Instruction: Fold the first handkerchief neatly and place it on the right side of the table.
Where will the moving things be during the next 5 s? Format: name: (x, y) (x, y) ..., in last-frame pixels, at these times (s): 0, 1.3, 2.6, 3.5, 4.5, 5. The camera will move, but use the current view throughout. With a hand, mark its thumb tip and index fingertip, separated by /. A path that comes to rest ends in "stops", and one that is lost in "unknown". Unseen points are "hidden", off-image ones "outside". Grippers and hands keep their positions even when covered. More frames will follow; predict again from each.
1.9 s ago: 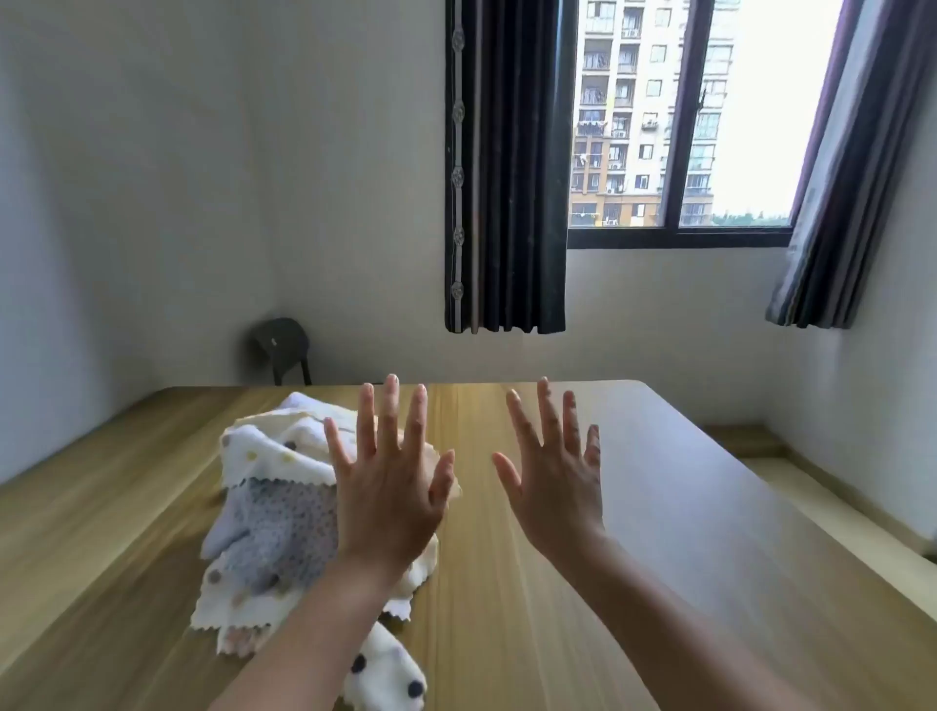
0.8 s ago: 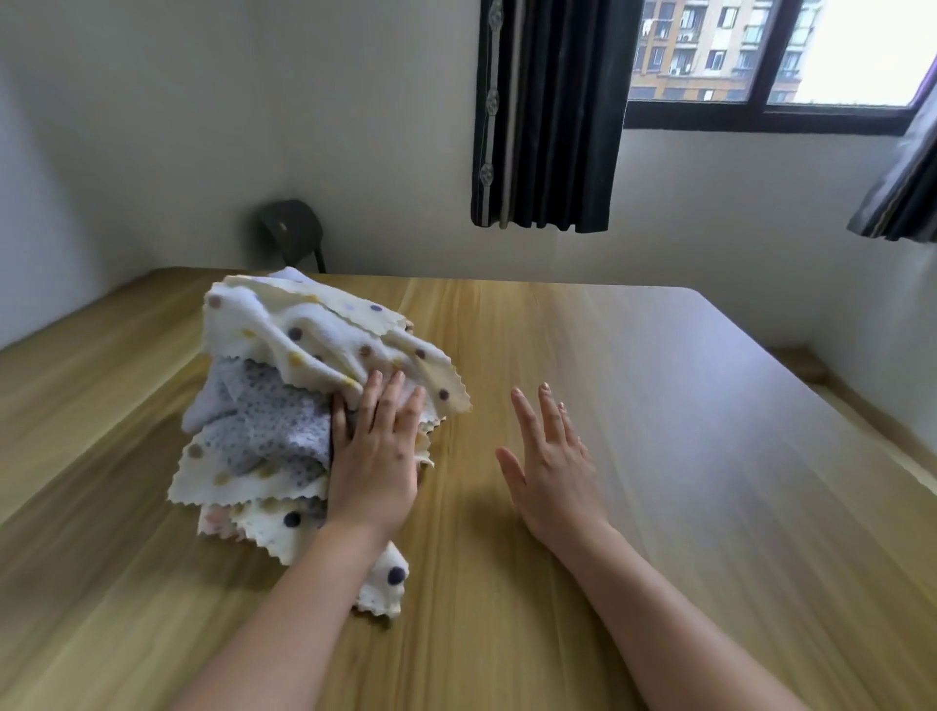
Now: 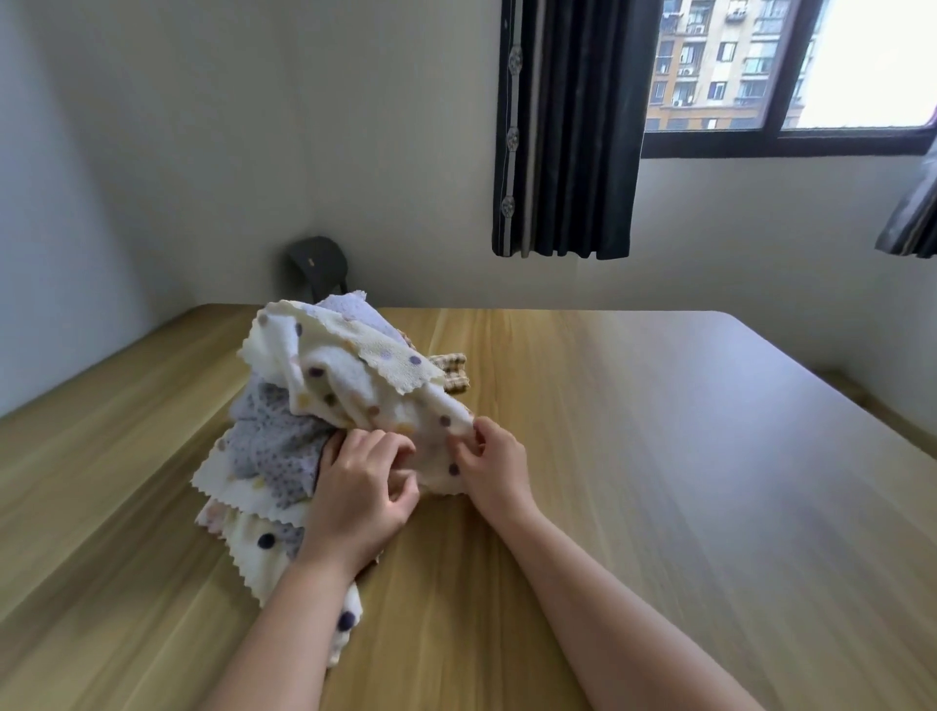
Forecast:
cream polka-dot handkerchief: (373, 393) (639, 515) (631, 499) (703, 663) (660, 538) (628, 556)
left hand: (411, 476)/(407, 458) (505, 464)/(509, 455) (487, 470)/(516, 450) (528, 541)/(527, 554) (571, 480)/(534, 439) (533, 480)/(516, 448)
right hand: (458, 441)/(464, 452) (706, 457)/(695, 447) (700, 443)/(683, 468) (746, 514)/(752, 554) (627, 498)/(636, 454) (617, 494)/(618, 451)

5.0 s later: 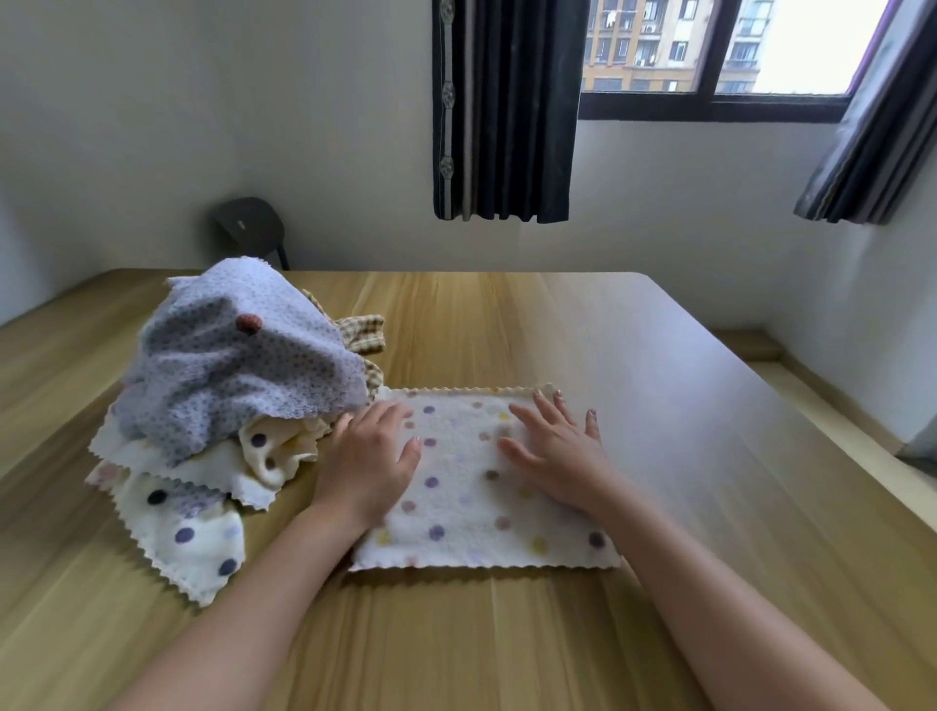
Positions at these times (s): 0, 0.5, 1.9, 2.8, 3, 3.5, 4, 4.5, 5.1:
cream polka-dot handkerchief: (471, 481) (469, 474) (490, 463) (498, 459) (502, 460) (498, 450) (488, 449) (503, 459) (474, 478)
left hand: (420, 426)/(411, 398) (445, 535)/(423, 507) (377, 443)/(389, 446) (412, 397)/(405, 407) (414, 404)/(404, 395) (479, 461)/(466, 405) (478, 460)/(448, 404) (477, 476)/(495, 443) (485, 475)/(489, 425)
right hand: (500, 436)/(509, 399) (504, 449)/(508, 422) (592, 415)/(586, 431) (597, 438)/(593, 441) (596, 440)/(597, 403) (520, 460)/(529, 421) (519, 454)/(505, 454) (535, 443)/(524, 429) (535, 449)/(507, 440)

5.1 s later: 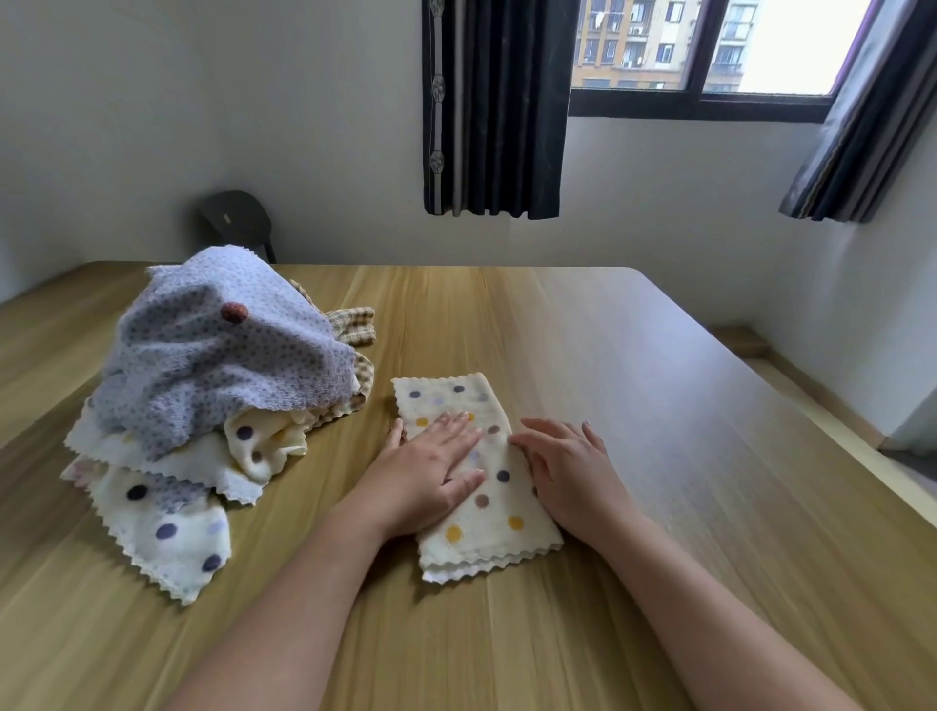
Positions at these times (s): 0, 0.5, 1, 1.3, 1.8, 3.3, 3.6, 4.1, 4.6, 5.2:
cream polka-dot handkerchief: (471, 472) (467, 445) (490, 439) (493, 423) (493, 407) (502, 413) (506, 406) (531, 402) (585, 323) (608, 282)
left hand: (483, 469)/(486, 419) (496, 489)/(472, 476) (411, 464)/(470, 441) (457, 428)/(466, 445) (443, 380)/(442, 392) (496, 414)/(478, 373) (490, 399)/(480, 364) (471, 406)/(456, 374) (500, 357)/(485, 335) (511, 327)/(499, 306)
right hand: (533, 442)/(505, 433) (555, 456)/(511, 432) (533, 442)/(518, 433) (543, 427)/(526, 430) (535, 384)/(535, 403) (529, 404)/(516, 389) (517, 405)/(510, 395) (511, 408)/(495, 396) (573, 327)/(563, 321) (605, 283)/(597, 280)

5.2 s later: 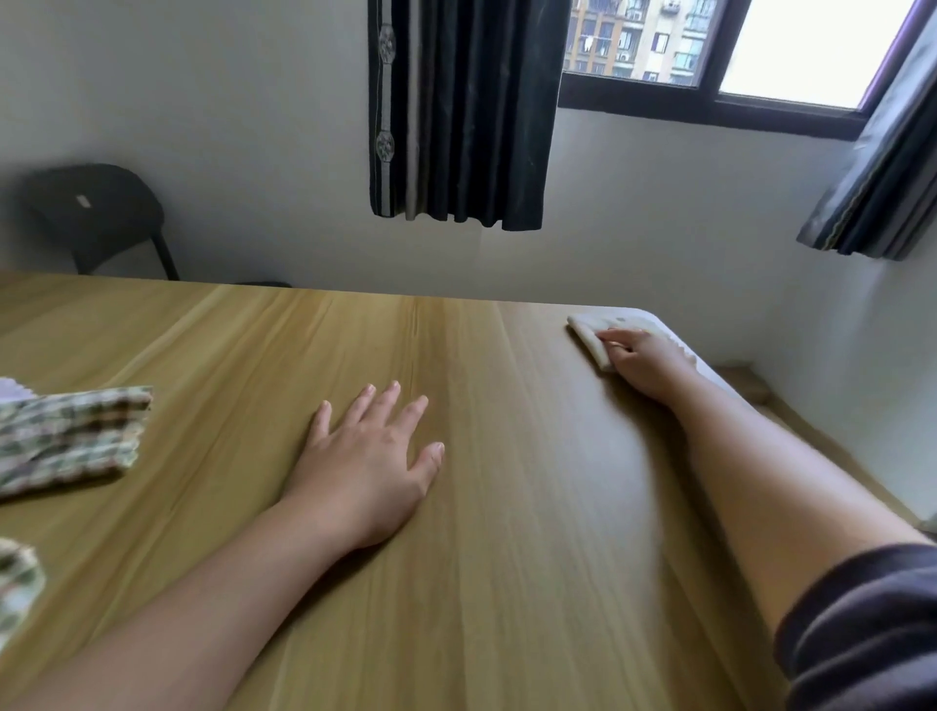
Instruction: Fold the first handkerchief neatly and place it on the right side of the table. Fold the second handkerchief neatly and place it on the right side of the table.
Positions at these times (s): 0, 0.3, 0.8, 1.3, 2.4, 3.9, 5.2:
left hand: (438, 432)/(423, 382) (436, 431)/(422, 379) (398, 470)/(389, 435) outside outside unknown
right hand: (611, 338)/(595, 331) (602, 334)/(593, 322) (535, 468)/(520, 421) outside/(143, 696) outside outside (511, 698)/(543, 538)

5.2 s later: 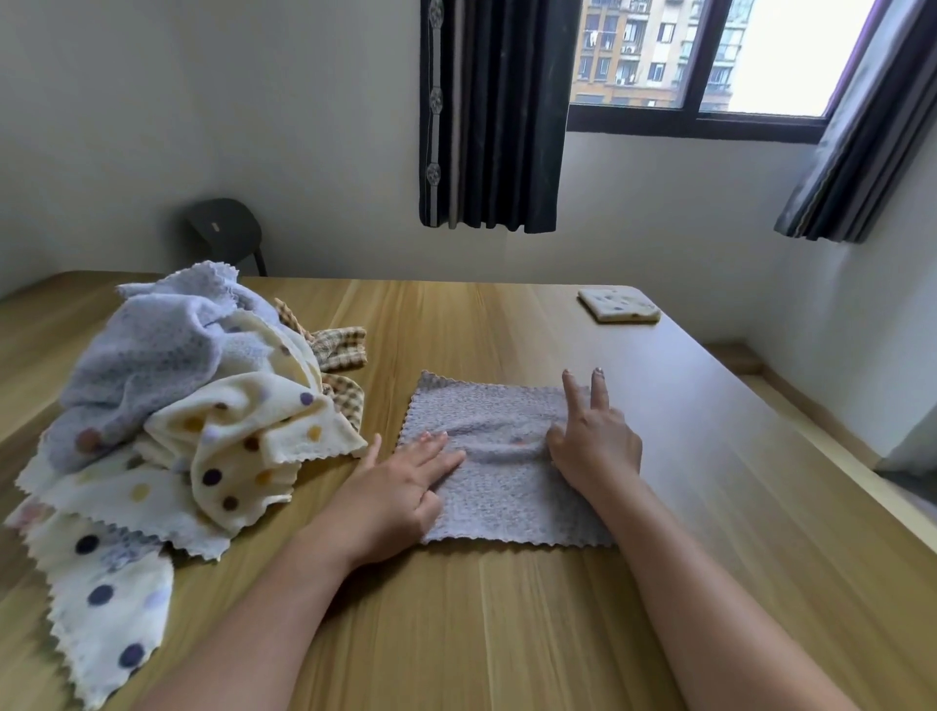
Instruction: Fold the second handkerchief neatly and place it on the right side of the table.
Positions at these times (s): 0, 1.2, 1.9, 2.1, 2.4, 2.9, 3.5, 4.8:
lavender speckled handkerchief: (505, 459) (492, 426) (489, 438) (492, 440) (493, 462) (488, 462) (486, 457) (507, 449)
left hand: (439, 485)/(466, 439) (399, 443)/(410, 439) (380, 428)/(389, 424) (378, 423)/(387, 423) (382, 420)/(388, 421) (380, 409)/(381, 418) (390, 400)/(384, 407) (496, 493)/(481, 476)
right hand: (559, 418)/(569, 366) (593, 445)/(573, 410) (589, 438)/(588, 436) (598, 418)/(600, 428) (592, 423)/(592, 420) (581, 414)/(586, 416) (579, 403)/(584, 410) (541, 435)/(520, 410)

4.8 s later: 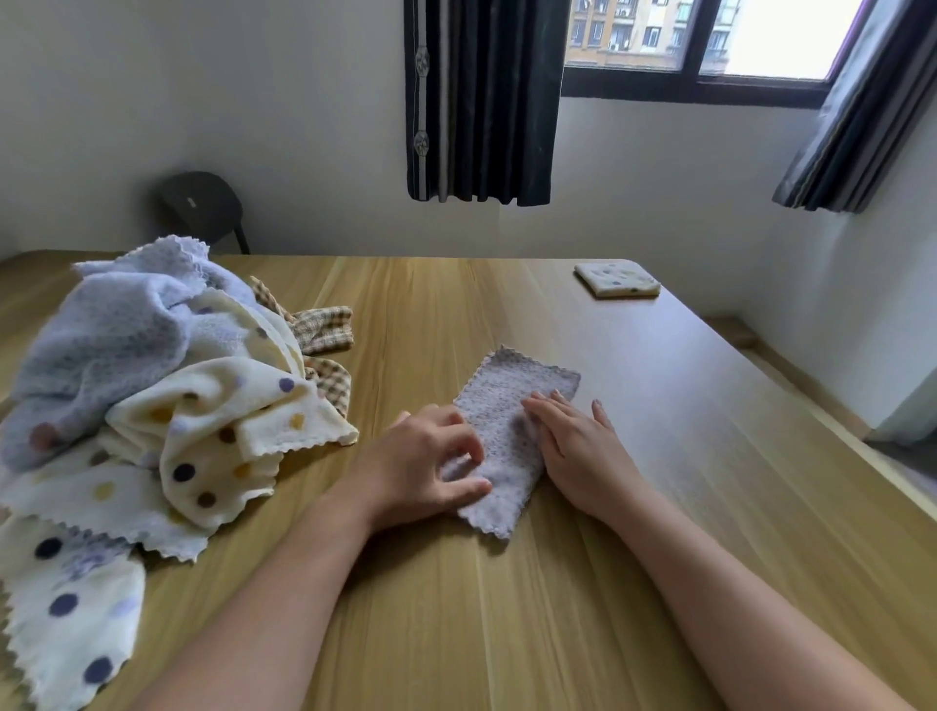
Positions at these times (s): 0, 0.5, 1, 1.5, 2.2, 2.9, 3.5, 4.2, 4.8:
lavender speckled handkerchief: (505, 434) (501, 419) (510, 421) (510, 421) (500, 399) (494, 407) (503, 404) (507, 397) (552, 334)
left hand: (494, 481)/(477, 462) (429, 425)/(451, 424) (467, 440)/(482, 423) (462, 456)/(483, 424) (459, 377)/(456, 399) (448, 376)/(438, 366) (507, 409)/(482, 366) (451, 387)/(438, 362) (470, 347)/(452, 326)
right hand: (541, 418)/(518, 392) (534, 434)/(507, 430) (544, 429)/(530, 421) (556, 439)/(522, 438) (537, 366)/(536, 396) (525, 369)/(541, 386) (548, 377)/(557, 409) (521, 398)/(514, 399) (532, 342)/(526, 326)

